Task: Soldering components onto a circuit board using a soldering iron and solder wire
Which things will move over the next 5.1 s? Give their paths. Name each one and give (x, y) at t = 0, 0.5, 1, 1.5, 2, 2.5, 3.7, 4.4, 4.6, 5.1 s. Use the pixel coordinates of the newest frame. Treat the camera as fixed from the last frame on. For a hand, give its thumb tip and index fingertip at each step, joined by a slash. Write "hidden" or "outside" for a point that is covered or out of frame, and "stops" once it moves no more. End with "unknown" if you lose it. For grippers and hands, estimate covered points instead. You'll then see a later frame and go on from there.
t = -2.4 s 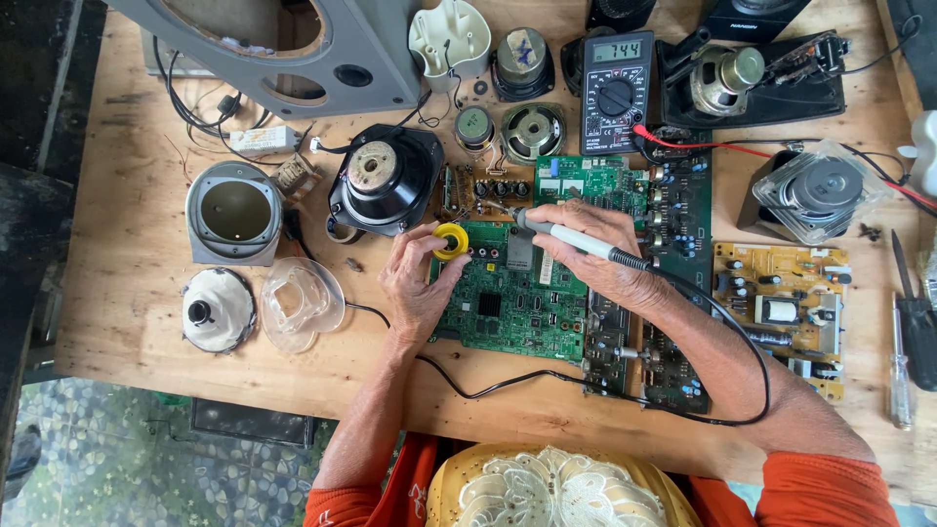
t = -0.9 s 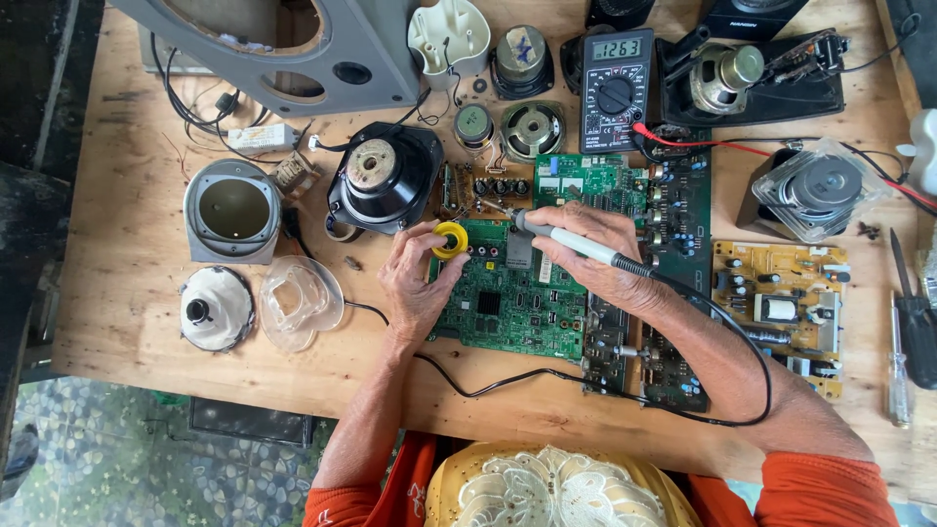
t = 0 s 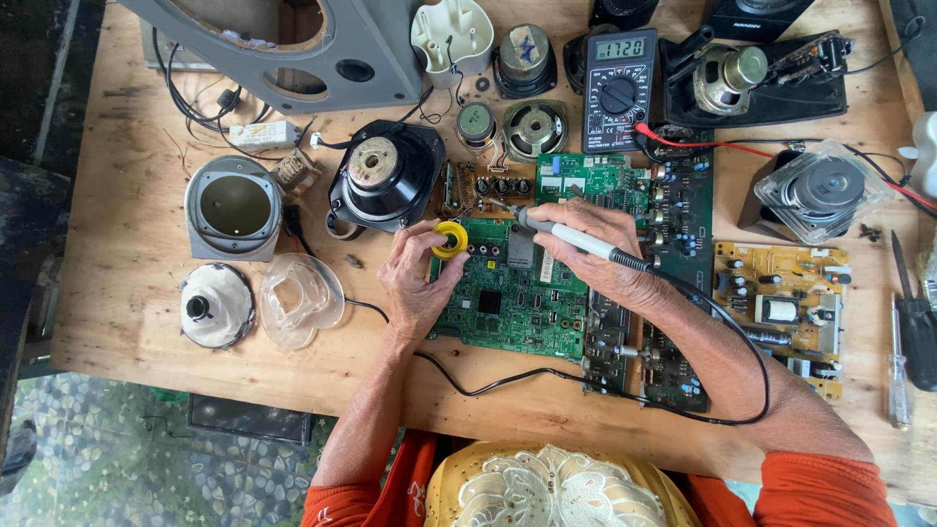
white and grey soldering iron: (572, 237) (586, 235) (616, 296) (589, 333) (567, 320) (556, 319) stops
yellow solder wire spool: (449, 239) (443, 239) (427, 285) (435, 319) (438, 306) stops
left hand: (466, 248)/(445, 240) (460, 249)/(440, 241) (446, 295)/(427, 288) (454, 327)/(435, 321) (455, 309)/(438, 305) stops
right hand: (534, 231)/(530, 209) (543, 234)/(542, 206) (568, 293)/(566, 260) (546, 321)/(544, 293) (524, 310)/(521, 289) (519, 311)/(512, 289) (519, 311)/(512, 295) stops

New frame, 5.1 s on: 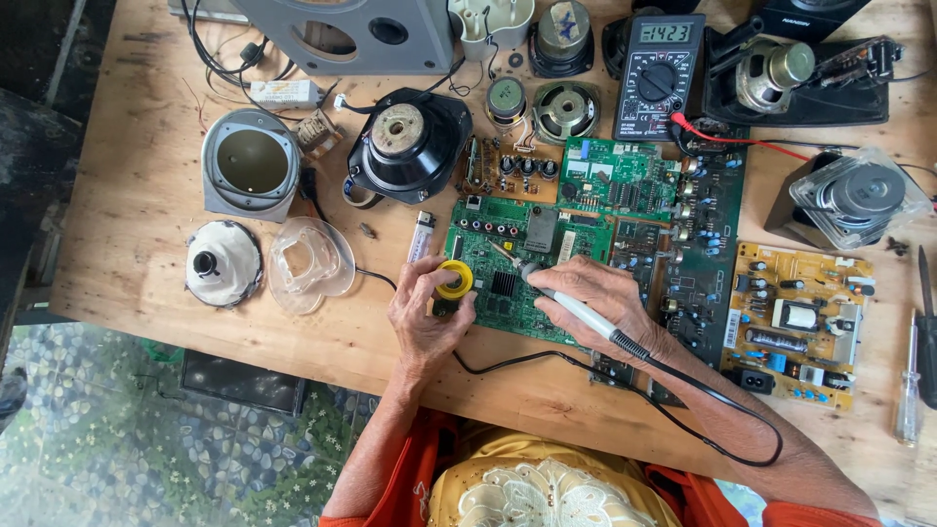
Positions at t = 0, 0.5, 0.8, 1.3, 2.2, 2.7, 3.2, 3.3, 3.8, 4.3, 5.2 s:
white and grey soldering iron: (572, 306) (574, 307) (573, 307) (572, 308) (572, 320) stops
right hand: (537, 292)/(528, 275) (538, 295)/(529, 276) (539, 292)/(528, 276) (537, 294)/(526, 277) (536, 304)/(527, 291) stops

